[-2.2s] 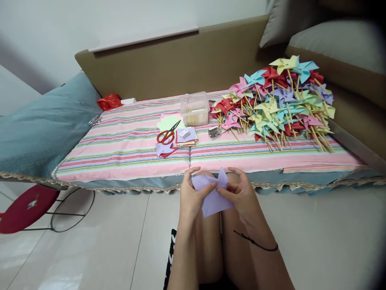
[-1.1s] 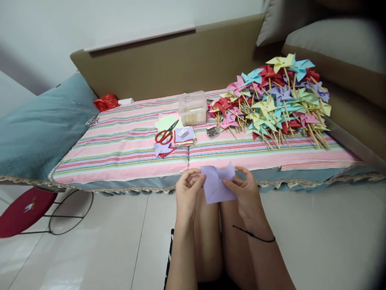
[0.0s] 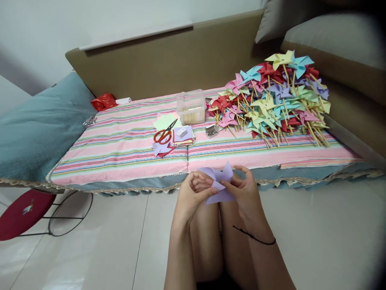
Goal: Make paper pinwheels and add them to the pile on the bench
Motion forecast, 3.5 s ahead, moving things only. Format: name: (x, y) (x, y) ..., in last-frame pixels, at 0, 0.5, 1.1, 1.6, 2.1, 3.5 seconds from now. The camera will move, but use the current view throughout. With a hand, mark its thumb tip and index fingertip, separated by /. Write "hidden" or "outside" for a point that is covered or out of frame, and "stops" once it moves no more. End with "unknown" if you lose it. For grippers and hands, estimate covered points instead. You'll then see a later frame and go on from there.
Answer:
purple paper pinwheel: (219, 184) (218, 186) (218, 187) (218, 188) (217, 187) (203, 180)
left hand: (219, 190)/(205, 181) (218, 184)/(205, 182) (219, 184)/(204, 182) (219, 183)/(202, 181) (216, 182)/(200, 179) (201, 176)/(184, 176)
right hand: (221, 180)/(235, 168) (220, 182)/(232, 169) (219, 183)/(232, 169) (219, 184)/(232, 169) (218, 183)/(232, 169) (230, 182)/(226, 165)

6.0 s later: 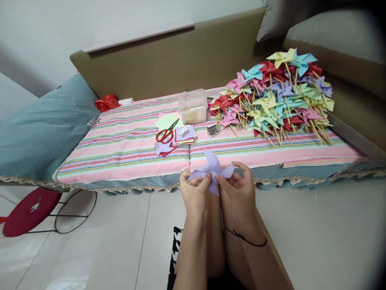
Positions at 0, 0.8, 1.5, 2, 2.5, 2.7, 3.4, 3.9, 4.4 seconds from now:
purple paper pinwheel: (213, 172) (221, 174) (215, 179) (210, 166) (194, 160) (192, 160) (192, 163) (195, 163) (197, 164)
left hand: (212, 173)/(191, 174) (219, 179)/(202, 169) (213, 179)/(195, 171) (209, 166)/(194, 157) (191, 155)/(181, 157) (189, 155)/(179, 158) (189, 158)/(178, 159) (192, 159)/(180, 159) (194, 160)/(179, 160)
right hand: (217, 177)/(234, 163) (222, 175)/(238, 162) (217, 178)/(231, 159) (210, 164)/(222, 149) (214, 131)/(212, 134) (213, 131)/(212, 135) (226, 141)/(225, 145) (223, 144)/(220, 147) (224, 146)/(224, 149)

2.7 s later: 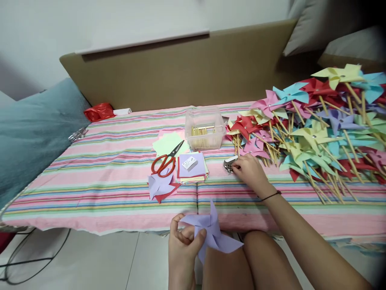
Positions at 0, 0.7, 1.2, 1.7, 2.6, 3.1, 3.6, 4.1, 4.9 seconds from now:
purple paper pinwheel: (210, 230) (213, 246) (223, 258) (232, 276) outside hidden hidden hidden hidden
left hand: (207, 225)/(187, 216) (209, 241)/(186, 227) (219, 254)/(190, 234) (228, 276)/(192, 249) outside unknown
right hand: (234, 166)/(233, 171) (257, 187)/(255, 192) (254, 192)/(248, 195) (255, 195)/(254, 198) unknown

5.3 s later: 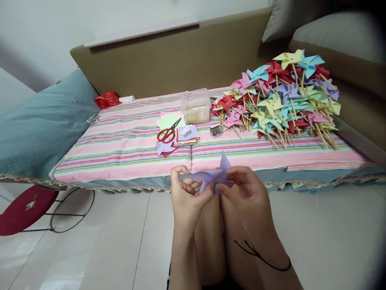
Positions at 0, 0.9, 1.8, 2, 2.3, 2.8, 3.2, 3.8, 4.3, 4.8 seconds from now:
purple paper pinwheel: (214, 177) (219, 182) (222, 187) (222, 187) (223, 187) (224, 186) (222, 179) (225, 181) (221, 180) (219, 180)
left hand: (214, 183)/(189, 176) (217, 187)/(193, 171) (217, 189)/(196, 171) (218, 191)/(196, 171) (218, 190)/(198, 172) (219, 188)/(196, 171) (221, 183)/(199, 169) (227, 186)/(206, 167) (222, 181)/(201, 167) (218, 178)/(198, 167)
right hand: (219, 185)/(228, 173) (222, 187)/(244, 153) (225, 183)/(247, 153) (225, 183)/(247, 151) (227, 183)/(249, 151) (227, 181)/(253, 149) (227, 182)/(245, 152) (229, 183)/(242, 157) (227, 180)/(241, 157) (226, 176)/(231, 159)

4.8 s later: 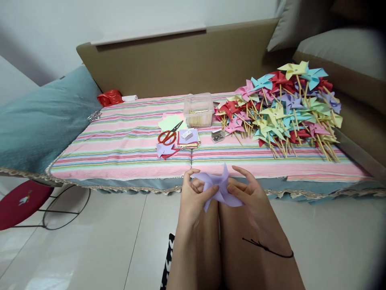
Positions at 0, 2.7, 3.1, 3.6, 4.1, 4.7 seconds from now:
purple paper pinwheel: (220, 188) hidden (194, 192) (209, 215) (214, 211) (218, 209)
thin wooden stick: hidden (190, 87) (214, 159) (223, 195) (221, 200) (225, 200)
right hand: (228, 184)/(232, 167) (186, 87)/(188, 93) (215, 164)/(207, 156) (237, 208)/(226, 206) (234, 207)/(221, 211) (234, 206)/(219, 200)

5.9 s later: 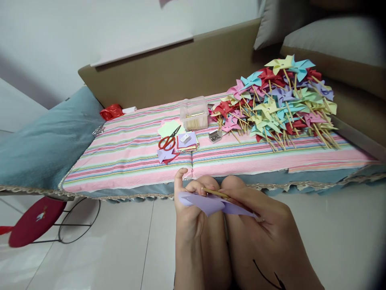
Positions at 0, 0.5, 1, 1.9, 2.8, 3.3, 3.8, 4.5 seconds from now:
purple paper pinwheel: (214, 206) (213, 210) (213, 210) (212, 213) (206, 216) (204, 216) (213, 196) (203, 172)
thin wooden stick: (226, 198) (225, 201) (221, 199) (218, 202) (214, 205) (215, 207) (217, 201) (220, 197)
left hand: (205, 198)/(186, 172) (198, 193)/(185, 171) (204, 199)/(187, 173) (202, 200)/(188, 175) (191, 190)/(183, 176) (188, 197)/(179, 178) (206, 189)/(184, 170) (190, 176)/(182, 176)
right hand: (230, 204)/(218, 200) (230, 205)/(215, 202) (229, 208)/(216, 203) (232, 209)/(220, 207) (232, 214)/(214, 203) (227, 215)/(211, 203) (228, 204)/(213, 202) (218, 200)/(218, 207)

